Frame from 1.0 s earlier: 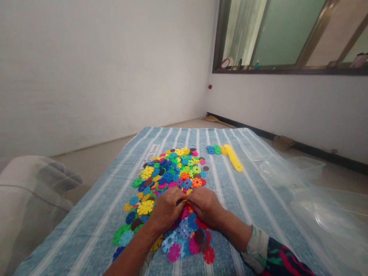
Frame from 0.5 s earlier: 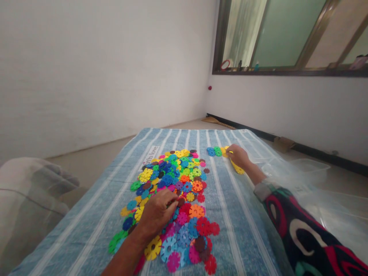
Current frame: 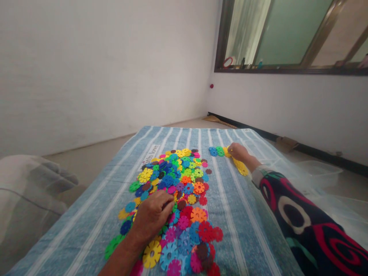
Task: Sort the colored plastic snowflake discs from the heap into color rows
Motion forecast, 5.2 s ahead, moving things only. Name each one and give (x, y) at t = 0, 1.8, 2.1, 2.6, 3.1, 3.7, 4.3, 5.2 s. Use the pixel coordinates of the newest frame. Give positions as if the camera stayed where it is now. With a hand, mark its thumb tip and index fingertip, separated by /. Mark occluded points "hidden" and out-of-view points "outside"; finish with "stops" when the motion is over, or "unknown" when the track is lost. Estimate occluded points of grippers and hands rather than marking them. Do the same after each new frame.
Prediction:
small golden-yellow snowflake disc: hidden hidden (204, 166) (229, 151) (228, 153) (228, 154) hidden hidden
right hand: (230, 152)/(229, 153) (192, 200)/(194, 204) (208, 171)/(207, 173) (230, 151)/(228, 152) (231, 153)/(229, 153) (231, 153)/(228, 155) (185, 196)/(184, 198) (176, 194)/(175, 198)

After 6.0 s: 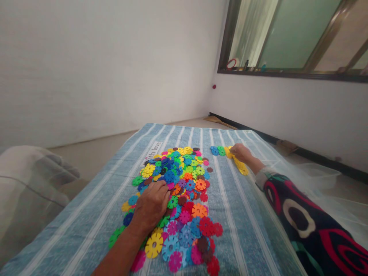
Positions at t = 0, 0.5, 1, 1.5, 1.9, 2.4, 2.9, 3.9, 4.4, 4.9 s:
large yellow snowflake disc: hidden hidden hidden hidden (135, 200) (144, 200) (148, 200) (187, 205) (189, 204) (213, 182)
large yellow snowflake disc: hidden hidden hidden (147, 211) (147, 211) (147, 211) (148, 212) (185, 213) (186, 209) (185, 203)
left hand: (169, 190)/(170, 192) (169, 191)/(170, 192) (151, 187)/(151, 189) (128, 201)/(127, 206) (138, 205)/(141, 204) (146, 205)/(145, 203) (149, 211)/(152, 201) (188, 207)/(187, 209) (188, 210)/(188, 205) (185, 205)/(185, 201)
right hand: (233, 152)/(232, 156) (233, 153)/(232, 156) (213, 178)/(211, 179) (198, 200)/(196, 204) (200, 201)/(197, 205) (200, 202)/(196, 204) (200, 202)/(196, 204) (190, 209)/(186, 207) (192, 208)/(193, 206) (218, 182)/(217, 181)

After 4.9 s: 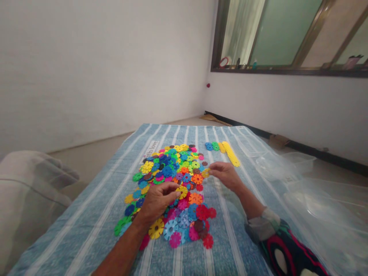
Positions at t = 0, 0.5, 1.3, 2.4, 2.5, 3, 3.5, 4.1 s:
large yellow snowflake disc: (206, 173) (236, 163) (237, 164) hidden hidden hidden hidden hidden
large yellow snowflake disc: (182, 192) (183, 194) (184, 195) (234, 162) (237, 163) stops
left hand: (181, 193)/(181, 191) (182, 194)/(183, 193) (183, 194)/(184, 193) (183, 192)/(184, 192) (184, 193)/(184, 193) (183, 194)/(184, 195) (180, 191)/(180, 191) (171, 185)/(170, 186)
right hand: (211, 173)/(210, 173) (241, 161)/(237, 161) (241, 162)/(238, 159) (237, 161)/(234, 163) (242, 162)/(238, 163) (243, 163)/(239, 162) (240, 166)/(240, 160) (240, 166)/(240, 160)

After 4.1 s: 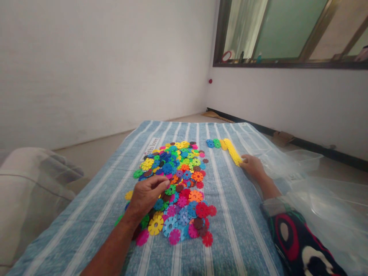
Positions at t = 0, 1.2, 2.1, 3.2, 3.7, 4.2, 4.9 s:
left hand: (169, 183)/(169, 183) (147, 200)/(146, 202) (145, 198)/(144, 202) (146, 194)/(143, 200) stops
right hand: (241, 164)/(241, 158) (166, 246)/(164, 229) (167, 226)/(170, 217) (155, 223)/(153, 221) (225, 148)/(222, 149) stops

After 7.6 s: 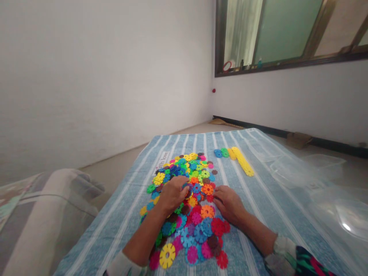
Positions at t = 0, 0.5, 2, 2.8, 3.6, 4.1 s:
left hand: (188, 187)/(190, 184) (200, 194)/(201, 184) (202, 166)/(199, 168) (201, 165)/(202, 162) (200, 163)/(200, 162) (197, 162)/(198, 164)

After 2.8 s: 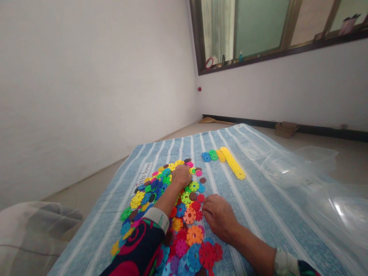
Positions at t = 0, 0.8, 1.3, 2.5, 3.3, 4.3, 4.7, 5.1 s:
small golden-yellow snowflake disc: hidden hidden (187, 171) (220, 156) (221, 156) (223, 159) stops
left hand: (189, 175)/(190, 171) (187, 173)/(188, 171) (184, 172)/(185, 174) (217, 160)/(219, 161) (216, 160)/(218, 160) (183, 176)/(187, 177) (181, 180)/(187, 178) (186, 177)/(184, 180)

